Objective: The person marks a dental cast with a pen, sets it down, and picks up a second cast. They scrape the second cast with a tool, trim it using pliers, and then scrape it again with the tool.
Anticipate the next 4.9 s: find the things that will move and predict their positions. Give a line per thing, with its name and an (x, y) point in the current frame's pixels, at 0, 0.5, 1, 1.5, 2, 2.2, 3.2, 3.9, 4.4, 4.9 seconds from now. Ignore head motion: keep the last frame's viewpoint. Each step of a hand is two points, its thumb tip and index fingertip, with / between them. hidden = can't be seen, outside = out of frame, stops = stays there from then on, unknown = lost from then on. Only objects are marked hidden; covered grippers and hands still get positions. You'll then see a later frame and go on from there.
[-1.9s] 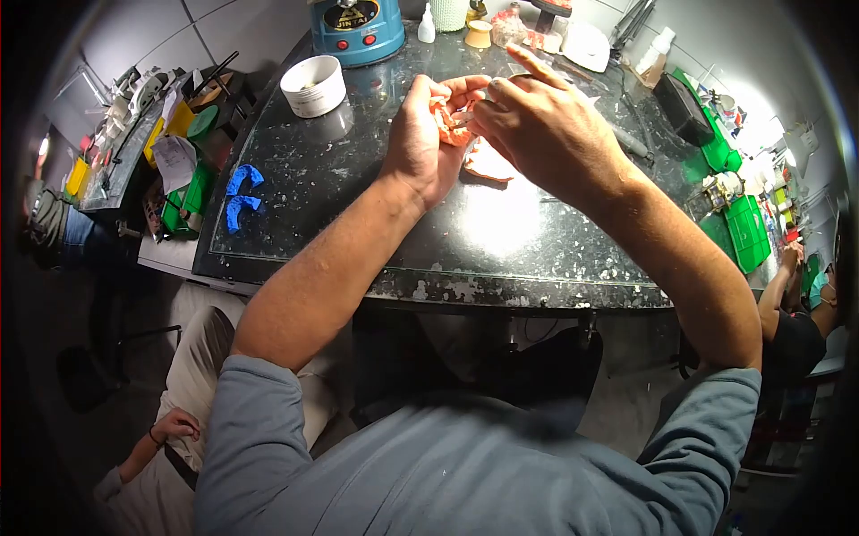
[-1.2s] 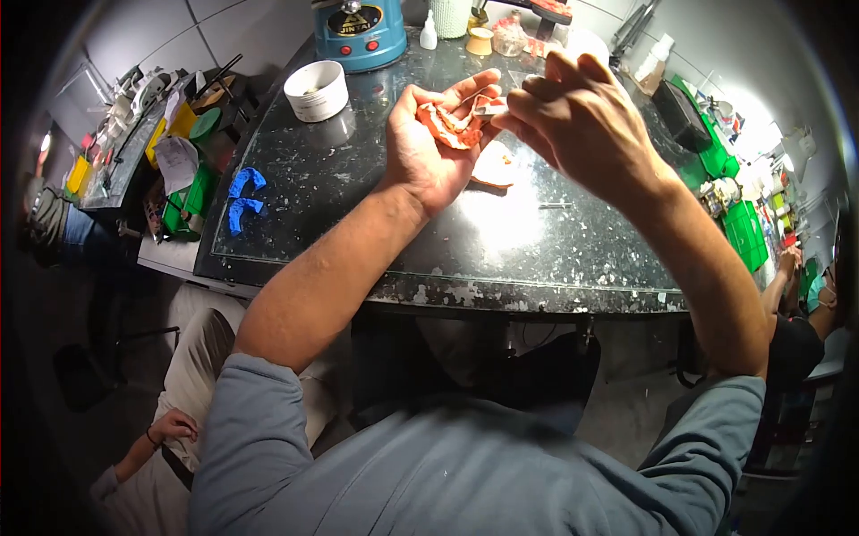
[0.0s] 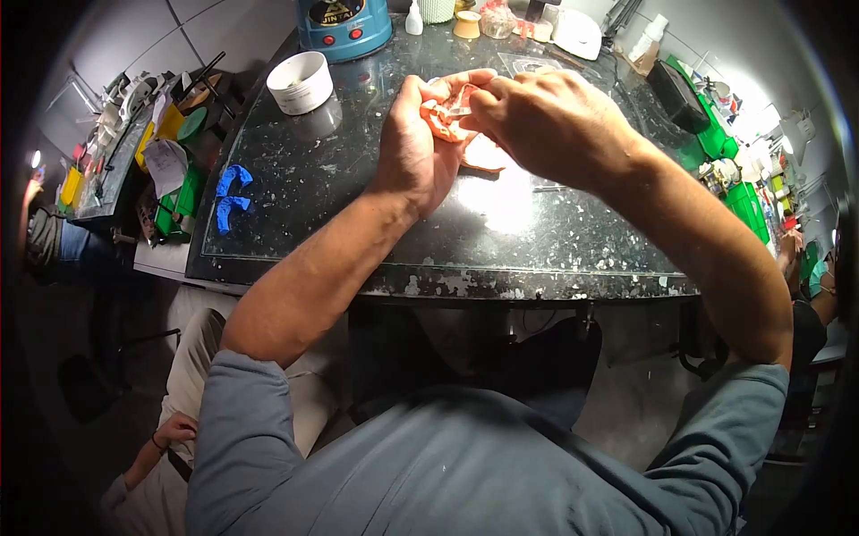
pink horseshoe-shaped dental cast: (447, 118) (444, 112) (437, 113) (446, 109) (453, 122) (457, 120) (471, 129) (460, 115) (461, 125) (470, 131)
metal pliers: (463, 113) (469, 95) (450, 103) (488, 92) (496, 115) (488, 116) (483, 134) (476, 118) hidden hidden
left hand: (435, 80)/(489, 73) (425, 79)/(478, 67) (422, 79)/(464, 68) (422, 71)/(472, 70) (427, 55)/(489, 93) (449, 58)/(493, 90) (463, 73)/(502, 101) (442, 66)/(497, 91) (445, 79)/(485, 103) (452, 83)/(496, 105)
right hand: (492, 114)/(494, 101) (490, 102)/(499, 90) (479, 113)/(476, 87) (500, 114)/(516, 92) (523, 123)/(533, 101) (516, 124)/(510, 99) (507, 134)/(518, 123) (504, 121)/(500, 96) (501, 138)/(489, 112) (506, 135)/(513, 123)

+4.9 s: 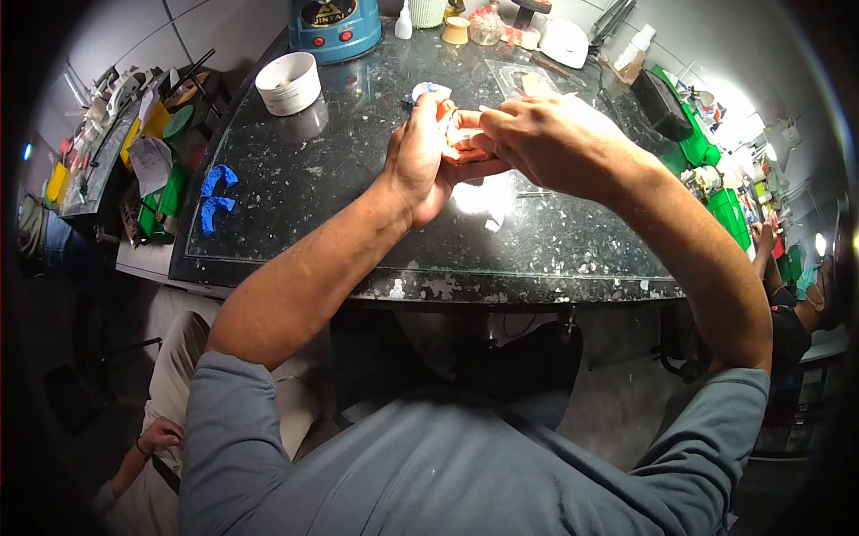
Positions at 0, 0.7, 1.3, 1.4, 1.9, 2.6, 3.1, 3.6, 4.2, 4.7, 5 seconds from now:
pink horseshoe-shaped dental cast: (458, 137) (429, 116) (437, 116) (436, 116) (435, 117) (445, 123) (448, 129) (444, 107) (472, 95) (459, 85) (466, 79)
metal pliers: hidden (473, 119) (479, 167) (476, 167) (472, 170) (468, 172) (484, 174) (522, 102) (538, 84) (530, 81) (539, 75)
left hand: (441, 89)/(483, 111) (409, 69)/(463, 68) (397, 61)/(470, 71) (392, 60)/(466, 70) (397, 59)/(467, 73) (425, 78)/(480, 91) (435, 88)/(485, 103) (435, 63)/(445, 66) (481, 88)/(479, 72) (461, 81)/(470, 80) (439, 65)/(466, 71)
right hand: (493, 141)/(500, 129) (480, 108)/(488, 132) (483, 120)/(465, 163) (481, 121)/(464, 162) (484, 129)/(468, 166) (471, 137)/(454, 158) (475, 133)/(495, 166) (524, 74)/(503, 97) (506, 96)/(502, 84) (500, 96)/(491, 82) (524, 82)/(502, 79)

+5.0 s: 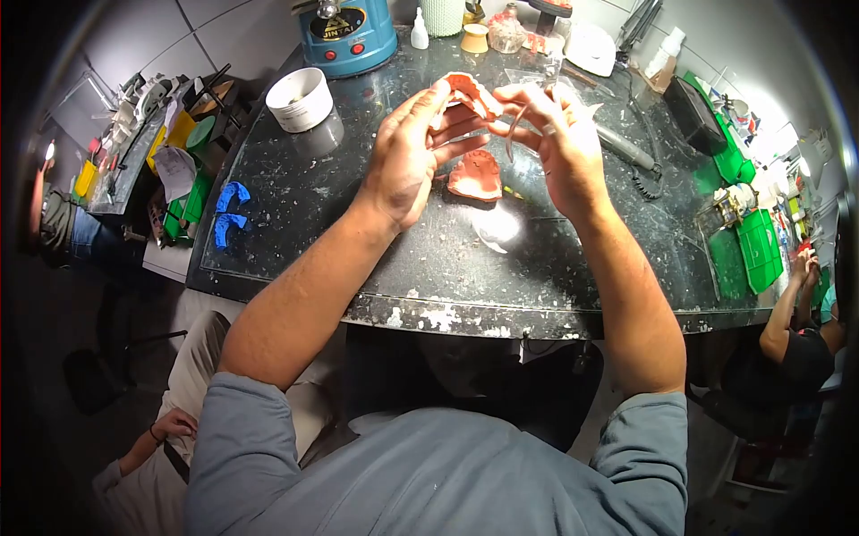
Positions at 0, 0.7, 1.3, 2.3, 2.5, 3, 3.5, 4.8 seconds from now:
pink horseshoe-shaped dental cast: (466, 96) (418, 88) (424, 85) (432, 92) (433, 90) (399, 85) (430, 90) (443, 105)
metal pliers: (546, 88) (461, 147) (462, 133) (467, 139) (468, 138) (502, 115) (511, 102) (520, 98)
left hand: (434, 83)/(467, 87) (371, 61)/(429, 67) (368, 59)/(437, 66) (382, 72)/(440, 73) (380, 71)/(437, 72) (416, 79)/(421, 59) (449, 83)/(447, 67) (474, 104)/(467, 83)
right hand: (528, 98)/(507, 94) (467, 139)/(470, 164) (471, 137)/(474, 155) (469, 143)/(477, 166) (468, 147)/(483, 157) (504, 123)/(513, 132) (507, 112)/(524, 110) (515, 115)/(531, 111)

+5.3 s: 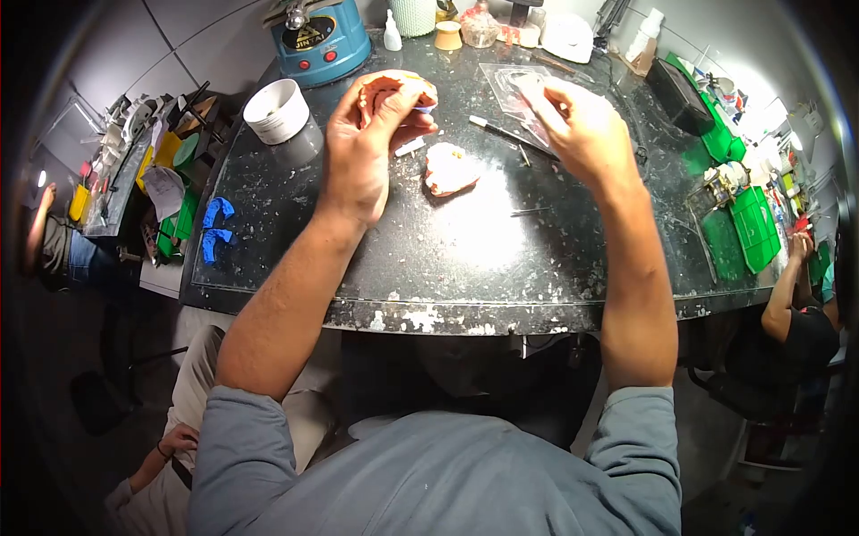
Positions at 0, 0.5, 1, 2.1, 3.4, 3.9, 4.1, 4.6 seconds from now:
pink horseshoe-shaped dental cast: (389, 98) (360, 94) (399, 108) (404, 100) (393, 101) (393, 105) stops
metal pliers: (537, 96) (614, 155) (627, 164) stops
slim metal scraping tool: hidden hidden hidden (729, 200) (514, 126) (510, 149) (510, 152) (516, 132)
left hand: (409, 87)/(419, 83) (370, 79)/(382, 75) (388, 79)/(401, 89) (422, 94)/(432, 87) (432, 107)/(425, 94) (434, 112)/(426, 99) (433, 113)/(426, 104) (441, 117)/(432, 104)
right hand: (529, 92)/(541, 98) (609, 122)/(628, 123) (486, 131)/(495, 120) (734, 189)/(733, 166) (457, 114)/(452, 95) (461, 122)/(446, 108) (464, 122)/(449, 110) (462, 121)/(459, 110)

